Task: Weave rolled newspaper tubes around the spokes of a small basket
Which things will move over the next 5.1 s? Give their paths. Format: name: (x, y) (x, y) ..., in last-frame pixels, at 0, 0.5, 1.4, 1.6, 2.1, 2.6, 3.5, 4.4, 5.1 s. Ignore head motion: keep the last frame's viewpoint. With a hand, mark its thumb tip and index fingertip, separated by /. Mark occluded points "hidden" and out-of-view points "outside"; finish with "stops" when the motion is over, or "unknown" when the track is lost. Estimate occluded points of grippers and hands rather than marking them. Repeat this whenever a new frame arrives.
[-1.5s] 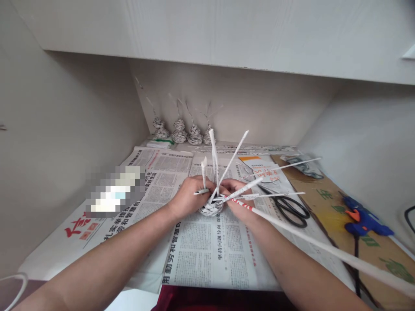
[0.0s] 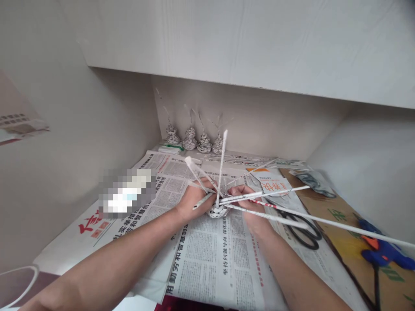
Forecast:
small woven newspaper basket with long tube spokes: (219, 209) (221, 212) (219, 208) (220, 209) (219, 211) (215, 208) (222, 216) stops
left hand: (215, 193)/(219, 197) (218, 196)/(219, 199) (216, 192)/(221, 192) (216, 193)/(222, 196) (214, 193)/(217, 195) (216, 195)/(220, 196) (221, 198)/(223, 199) (223, 200)/(224, 201) (223, 203)/(227, 205)

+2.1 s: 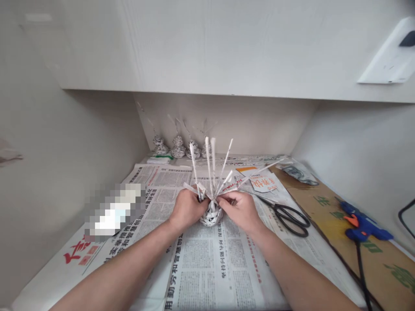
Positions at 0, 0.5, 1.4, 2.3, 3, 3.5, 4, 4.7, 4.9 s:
small woven newspaper basket with long tube spokes: (211, 214) (207, 212) (215, 219) stops
left hand: (206, 198)/(208, 199) (207, 199)/(212, 199) (213, 201)/(215, 202) (214, 203)/(215, 204) (214, 206)/(219, 207) (215, 208)/(220, 211) (217, 208)/(217, 208) (218, 206)/(217, 203) (219, 208)/(217, 207)
right hand: (217, 199)/(217, 202) (209, 218)/(199, 215) (222, 200)/(220, 198) (250, 178)/(233, 184) (221, 189)/(223, 195) (221, 190)/(220, 195) (221, 190)/(219, 196) (222, 192)/(217, 192) (227, 188)/(223, 193)

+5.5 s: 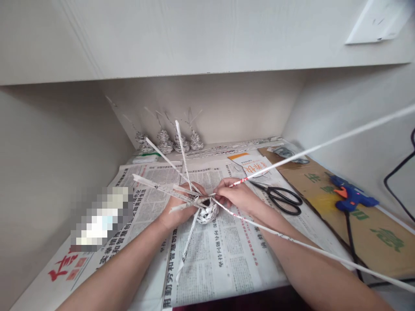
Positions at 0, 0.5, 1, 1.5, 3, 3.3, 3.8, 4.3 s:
small woven newspaper basket with long tube spokes: (206, 211) (206, 213) (208, 216) (202, 203) (206, 210) (206, 210) stops
left hand: (206, 200)/(206, 197) (205, 199)/(206, 199) (209, 201)/(210, 199) (195, 190)/(195, 192) (202, 194)/(205, 194) (203, 195)/(206, 196) (202, 195)/(208, 194) (204, 199)/(207, 199)
right hand: (217, 192)/(218, 194) (208, 197)/(217, 201) (206, 201)/(214, 203) (212, 192)/(209, 183) (215, 178)/(219, 173) (231, 166)/(224, 181) (212, 183)/(218, 182) (210, 189)/(213, 190)

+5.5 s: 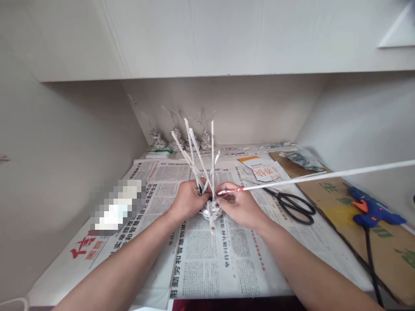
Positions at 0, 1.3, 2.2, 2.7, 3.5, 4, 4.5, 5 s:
small woven newspaper basket with long tube spokes: (211, 209) (210, 209) (213, 199) (215, 202) (212, 202) (212, 204) stops
right hand: (219, 198)/(214, 195) (220, 192)/(217, 193) (221, 184)/(219, 185) (219, 189)/(217, 187) (217, 188)/(218, 188) (216, 191)/(215, 191) (215, 194)/(211, 190) (215, 199)/(211, 188)

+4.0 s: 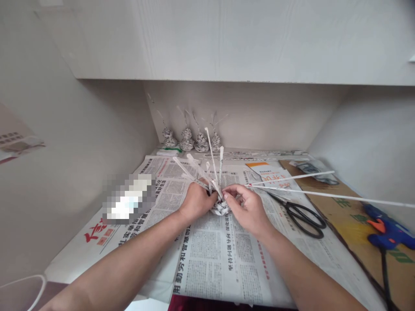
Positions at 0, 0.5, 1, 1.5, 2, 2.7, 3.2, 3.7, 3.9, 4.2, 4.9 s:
small woven newspaper basket with long tube spokes: (220, 206) (220, 206) (219, 206) (223, 206) (225, 207) (226, 208) (225, 209) (225, 213) stops
left hand: (215, 191)/(217, 193) (216, 193)/(220, 190) (217, 194)/(220, 191) (219, 193)/(221, 191) (221, 194)/(223, 194) (219, 193)/(223, 196) (223, 199)/(225, 202) (226, 202)/(228, 207) (229, 204)/(229, 207) (228, 204)/(229, 206) (227, 200)/(226, 199)
right hand: (226, 194)/(224, 194) (224, 196)/(221, 192) (224, 201)/(221, 190) (228, 197)/(224, 189) (238, 181)/(239, 183) (230, 191)/(229, 196) (228, 193)/(227, 192) (229, 195)/(225, 191) (230, 195)/(226, 192) (228, 194)/(226, 192) (230, 190)/(228, 193)

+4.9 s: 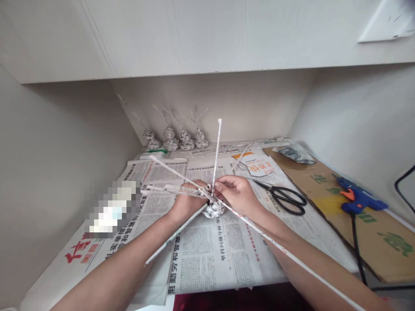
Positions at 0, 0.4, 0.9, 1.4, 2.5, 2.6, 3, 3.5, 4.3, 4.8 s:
small woven newspaper basket with long tube spokes: (213, 207) (213, 208) (210, 203) (207, 199) (208, 202) (209, 199) (208, 199) (210, 201) stops
left hand: (214, 194)/(212, 193) (211, 193)/(210, 197) (204, 189)/(206, 194) (201, 187)/(204, 189) (202, 189)/(209, 186) (201, 188)/(208, 186) (200, 185)/(204, 186) (202, 188)/(207, 190) (203, 189)/(209, 188) (205, 189)/(210, 189)
right hand: (214, 184)/(213, 187) (214, 183)/(214, 187) (219, 194)/(209, 190) (216, 185)/(213, 188) (212, 188)/(209, 187) (215, 184)/(213, 182) (212, 186)/(212, 188) (211, 187)/(204, 184) (217, 182)/(217, 182) (213, 184)/(214, 186)

